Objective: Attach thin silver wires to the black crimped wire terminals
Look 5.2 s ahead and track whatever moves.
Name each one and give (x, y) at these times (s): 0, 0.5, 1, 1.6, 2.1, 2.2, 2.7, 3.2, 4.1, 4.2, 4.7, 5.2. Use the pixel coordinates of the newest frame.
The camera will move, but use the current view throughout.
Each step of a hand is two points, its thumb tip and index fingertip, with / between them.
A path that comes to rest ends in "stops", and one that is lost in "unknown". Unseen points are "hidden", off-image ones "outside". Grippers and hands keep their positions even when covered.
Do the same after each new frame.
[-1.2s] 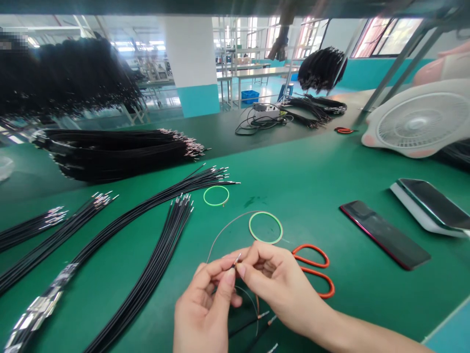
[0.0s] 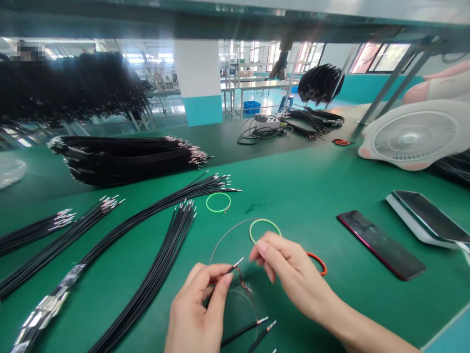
orange-handled scissors: (317, 264) (317, 264) (317, 264) (317, 264) (317, 264) (317, 264) (317, 264) (317, 264) (317, 264) (317, 264) (317, 264) (302, 273)
black cable with crimped terminal: (231, 270) (243, 299) (244, 303) (245, 304) (237, 296) (238, 299) (241, 299) (243, 301) (241, 296) (241, 295) (238, 288) (241, 288)
left hand: (228, 273)/(231, 266) (224, 306)/(246, 304) (227, 312)/(245, 307) (231, 317)/(241, 308) (219, 303)/(234, 301) (222, 303)/(236, 300) (228, 312)/(235, 304) (229, 317)/(240, 308) (232, 306)/(244, 304) (233, 303)/(246, 302) (242, 287)/(242, 299) (245, 288)/(245, 291)
right hand: (254, 243)/(243, 258) (233, 277)/(245, 299) (236, 286)/(248, 298) (234, 263)/(250, 293) (244, 287)/(237, 292) (248, 283)/(238, 293) (237, 275)/(245, 303) (237, 285)/(250, 296) (235, 283)/(247, 298) (236, 281)/(248, 297) (238, 279)/(246, 290) (309, 267)/(294, 258)

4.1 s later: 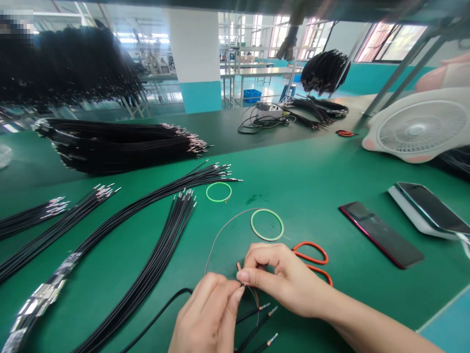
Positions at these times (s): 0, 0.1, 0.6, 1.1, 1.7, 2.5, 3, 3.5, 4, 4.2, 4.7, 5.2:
orange-handled scissors: (312, 261) (312, 261) (312, 261) (302, 264) (301, 305) (293, 303) (281, 262) (307, 262) stops
black cable with crimped terminal: (242, 284) (242, 284) (238, 276) (241, 277) (251, 289) (251, 290) (249, 282) (250, 289) (248, 289) (248, 288) stops
left hand: (232, 293)/(245, 292) (233, 291)/(246, 290) (242, 275)/(242, 287) (246, 277)/(245, 279) (258, 291)/(254, 288) (256, 291)/(255, 291) (250, 284)/(249, 282) (243, 290)/(250, 295) (249, 288)/(248, 292) (249, 289)/(245, 289) (248, 283)/(245, 290) (244, 280)/(244, 288)
right hand: (237, 272)/(248, 286) (237, 270)/(248, 285) (239, 268)/(247, 279) (308, 256)/(293, 248) (278, 311)/(280, 281) (273, 294)/(282, 281) (281, 251)/(267, 242) (253, 279)/(260, 298) (253, 294)/(261, 289) (254, 298)/(255, 288) (253, 300)/(249, 285) (249, 292)/(249, 284)

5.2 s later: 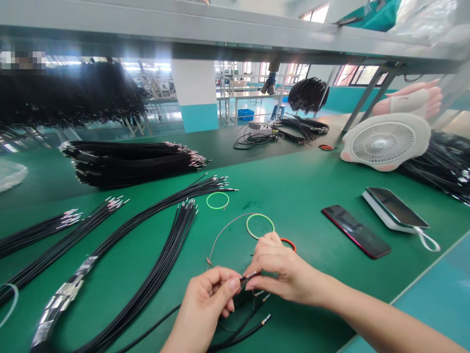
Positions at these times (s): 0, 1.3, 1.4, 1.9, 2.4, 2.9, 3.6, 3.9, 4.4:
black cable with crimped terminal: (244, 279) (231, 269) (231, 268) (235, 275) (233, 273) (238, 278) (234, 276) (234, 277) (235, 279)
right hand: (247, 283)/(247, 279) (241, 245)/(230, 261) (244, 239)/(230, 257) (238, 253)/(236, 270) (243, 245)/(231, 267) (238, 251)/(247, 271) (234, 253)/(241, 271) (237, 249)/(237, 271) (231, 258)/(243, 270)

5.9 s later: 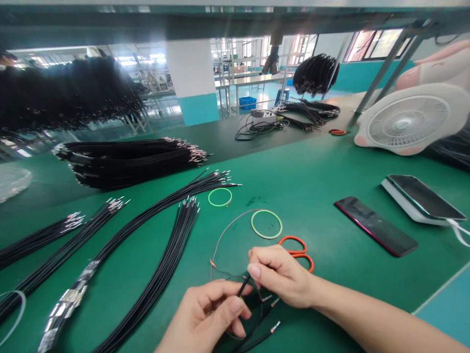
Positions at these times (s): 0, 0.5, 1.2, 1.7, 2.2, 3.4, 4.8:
black cable with crimped terminal: (243, 286) (226, 307) stops
thin silver-copper wire strip: (222, 232) (222, 232) (220, 235) (219, 239) (220, 239) (217, 244) (219, 229)
right hand: (249, 266)/(261, 285) (235, 240)/(238, 248) (229, 261)/(229, 269) (229, 263)/(233, 276) (225, 276)/(223, 266) (225, 259)/(235, 263) (241, 231)/(246, 238)

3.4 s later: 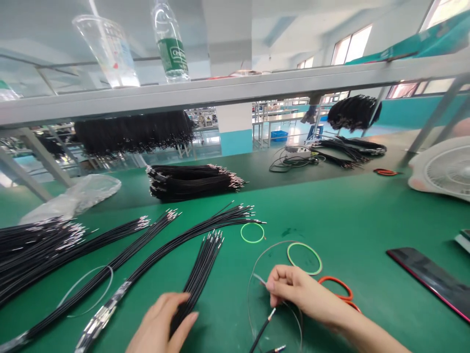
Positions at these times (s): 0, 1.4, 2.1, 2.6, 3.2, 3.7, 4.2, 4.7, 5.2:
black cable with crimped terminal: hidden (253, 285) (241, 278) (240, 278) (252, 290) (252, 296) (254, 295) (255, 295) (259, 296)
thin silver-copper wire strip: (256, 263) (262, 247) (262, 248) (262, 247) (260, 248) stops
right hand: (265, 279)/(273, 287) (284, 254)/(287, 263) (310, 234)/(308, 241) (306, 235)/(304, 240) (263, 285)/(268, 294) (255, 299)/(261, 310) (258, 306)/(266, 315) (260, 302)/(269, 313) (262, 299)/(270, 306)

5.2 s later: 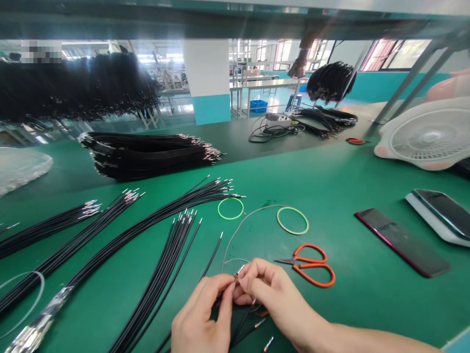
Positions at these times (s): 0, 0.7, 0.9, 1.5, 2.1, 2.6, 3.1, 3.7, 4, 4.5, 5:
black cable with crimped terminal: (236, 277) (237, 276) (237, 276) (233, 277) (232, 272) (231, 276) (231, 278) (225, 270) (229, 272) (243, 292) (246, 296)
left hand: (230, 284)/(238, 283) (231, 286)/(241, 278) (230, 288)/(240, 275) (236, 276)/(234, 274) (231, 272)/(233, 268) (230, 268)/(228, 266) (231, 267)/(230, 268) (229, 271)/(226, 273) (226, 276)/(230, 280) (225, 297)/(243, 296) (228, 299)/(247, 297)
right hand: (239, 281)/(248, 286) (238, 273)/(247, 282) (238, 272)/(247, 281) (235, 275)/(244, 281) (235, 274)/(241, 279) (235, 274)/(240, 282) (236, 275)/(241, 283) (248, 271)/(237, 264) (251, 267)/(238, 261) (238, 275)/(249, 296) (243, 279)/(251, 296)

